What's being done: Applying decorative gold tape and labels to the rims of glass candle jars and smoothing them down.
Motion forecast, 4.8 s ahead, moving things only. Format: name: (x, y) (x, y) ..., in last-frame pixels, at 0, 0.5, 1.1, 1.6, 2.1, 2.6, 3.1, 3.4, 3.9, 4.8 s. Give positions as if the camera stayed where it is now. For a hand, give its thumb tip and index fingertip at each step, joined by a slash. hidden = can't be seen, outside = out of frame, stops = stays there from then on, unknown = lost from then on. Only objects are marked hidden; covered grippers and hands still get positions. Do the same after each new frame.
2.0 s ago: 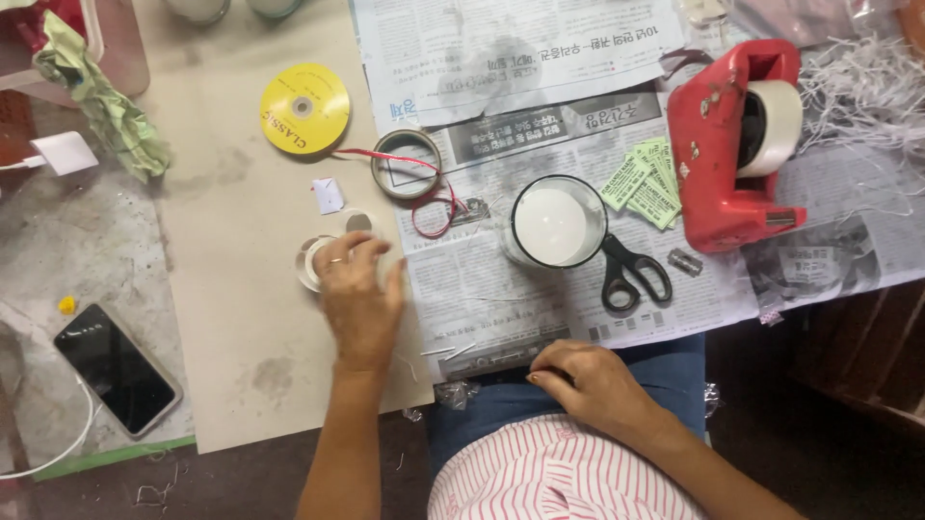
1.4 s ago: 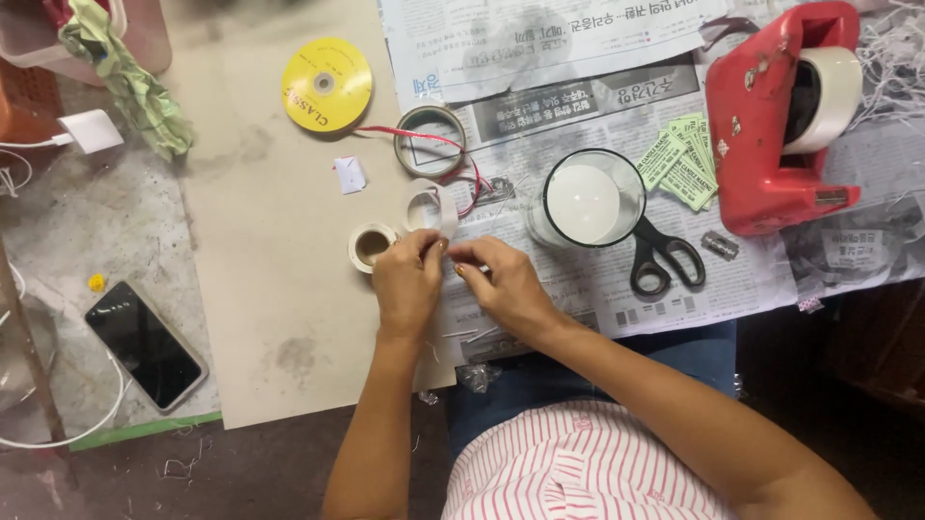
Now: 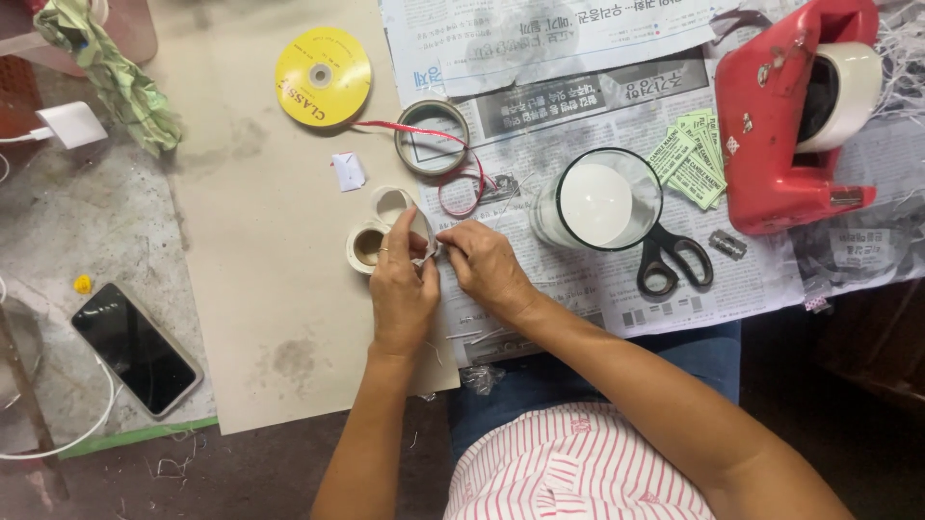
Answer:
glass jar with white candle: (598, 202) (598, 202) (598, 202) (598, 202) (598, 202) (600, 203) (637, 265) (632, 269) (630, 279) (618, 215)
roll of stickers on white backing: (370, 247) (369, 245) (353, 239) (343, 231) stops
small round picture sticker: hidden hidden (437, 242) (476, 277) (543, 308) (667, 293) (670, 248) (657, 246) (648, 262) hidden
left hand: (427, 261)/(411, 206) (425, 260)/(399, 202) (399, 255)/(369, 198) (468, 281)/(467, 282) (541, 318)/(536, 310) (623, 272)/(572, 151) (620, 181)/(638, 178) (622, 186)/(636, 185) (628, 201)/(640, 186) (431, 163)/(428, 153)
right hand: (449, 242)/(436, 236) (441, 250)/(437, 242) (449, 243)/(444, 242) (493, 281)/(486, 279) (552, 309)/(547, 298) (675, 295)/(679, 290) (690, 248)/(679, 244) (671, 244)/(661, 240) (659, 246)/(698, 184) (588, 266)/(649, 169)

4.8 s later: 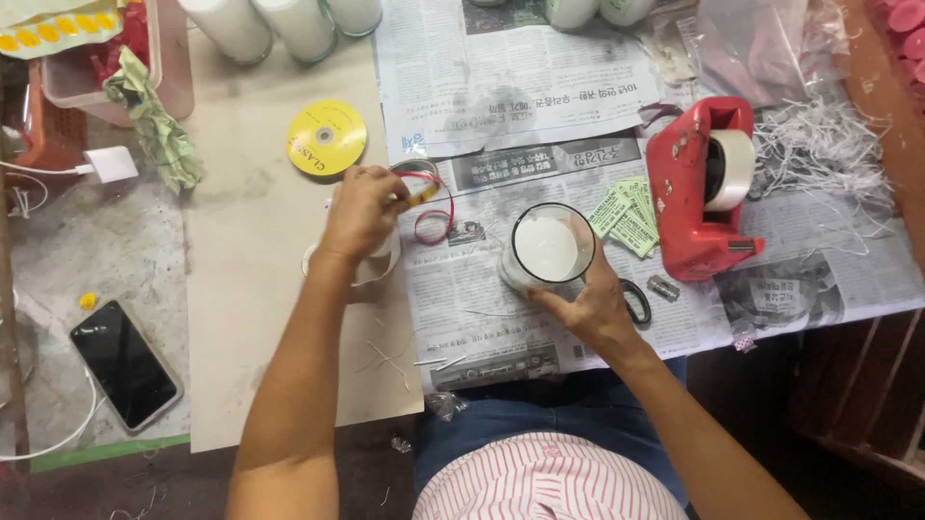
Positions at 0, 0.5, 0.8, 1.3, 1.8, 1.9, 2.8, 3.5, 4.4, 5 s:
roll of gold tape: (412, 185) (495, 331) (532, 352) (542, 349) (542, 353) (549, 353) (527, 338) (536, 354) (427, 258) (435, 256)
left hand: (406, 208)/(404, 200) (457, 330)/(474, 326) (500, 351)/(517, 348) (524, 349)/(539, 341) (545, 353)/(554, 344) (546, 355)/(552, 347) (549, 356)/(545, 349) (565, 370)/(552, 361) (469, 286)/(438, 303) (474, 283)/(444, 296)
right hand: (529, 295)/(577, 216) (563, 328)/(535, 310) (566, 351)/(549, 340) (565, 347)/(558, 341) (561, 340)/(556, 340) (586, 315)/(574, 316) (580, 344)/(575, 343) (576, 343)/(572, 336) (601, 288)/(603, 288) (606, 287)/(607, 287)

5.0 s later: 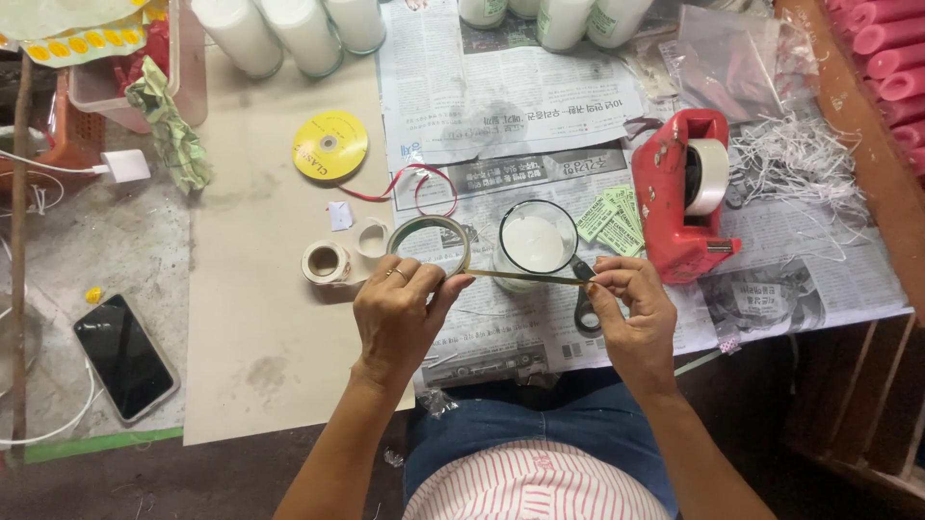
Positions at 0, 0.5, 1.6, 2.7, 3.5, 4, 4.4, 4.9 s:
glass jar with white candle: (535, 244) (535, 244) (535, 244) (540, 256) (551, 271) (581, 315) (580, 337) (570, 366)
roll of gold tape: (429, 250) (431, 247) (433, 250) (469, 207) (469, 228) (488, 289) (476, 297) (488, 309)
left hand: (466, 276)/(438, 289) (467, 274)/(440, 287) (468, 281)/(444, 288) (495, 237)/(475, 241) (508, 246)/(478, 258) (515, 302)/(492, 309) (507, 296)/(474, 312) (521, 311)/(477, 329)
right hand: (592, 283)/(593, 283) (592, 272)/(593, 268) (568, 277)/(578, 242) (525, 302)/(552, 211) (525, 293)/(570, 213) (558, 327)/(597, 254) (570, 342)/(582, 269) (589, 359)/(555, 306)

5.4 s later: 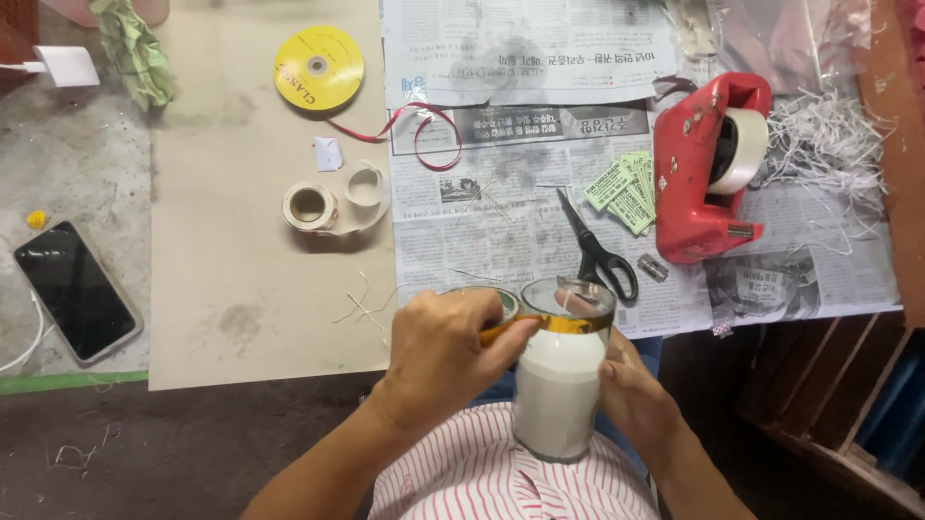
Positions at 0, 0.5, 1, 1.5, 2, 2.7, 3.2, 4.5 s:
glass jar with white candle: (561, 371) (604, 362) (622, 380) (606, 406) (590, 389) (639, 359) (634, 388) (601, 375)
roll of gold tape: (480, 311) (463, 279) (507, 266) (534, 304) (503, 310) (488, 250) (529, 254) (508, 279)
left hand: (535, 320)/(489, 337) (519, 307)/(469, 316) (538, 289)/(503, 291) (555, 326)/(523, 327) (567, 342)/(507, 353) (527, 292)/(486, 293) (554, 282)/(526, 283) (551, 306)/(512, 311)
right hand: (603, 370)/(556, 300) (623, 368)/(594, 291) (646, 374)/(604, 291) (610, 393)/(583, 331) (621, 361)/(589, 323) (677, 375)/(628, 286) (675, 391)/(612, 306) (633, 376)/(579, 309)

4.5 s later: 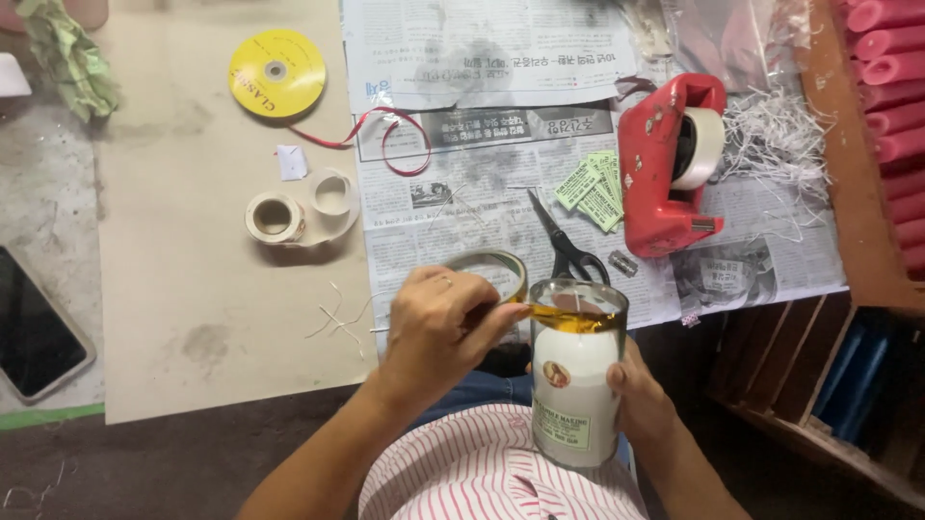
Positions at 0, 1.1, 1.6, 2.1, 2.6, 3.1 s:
glass jar with white candle: (578, 374) (602, 405) (596, 398) (597, 389) (624, 391) (610, 407)
roll of gold tape: (483, 285) (514, 292) (504, 304) (493, 316) (475, 272) (541, 279)
small round picture sticker: (555, 374) (609, 416) (621, 409) hidden hidden hidden
left hand: (526, 310)/(488, 316) (531, 314)/(512, 312) (529, 329)/(509, 330) (546, 344)/(510, 353) (496, 323)/(472, 312) (542, 322)/(529, 310)
right hand: (609, 373)/(553, 309) (647, 373)/(556, 321) (635, 349)/(566, 324) (591, 403)/(578, 323) (651, 422)/(591, 326) (668, 444)/(574, 350)

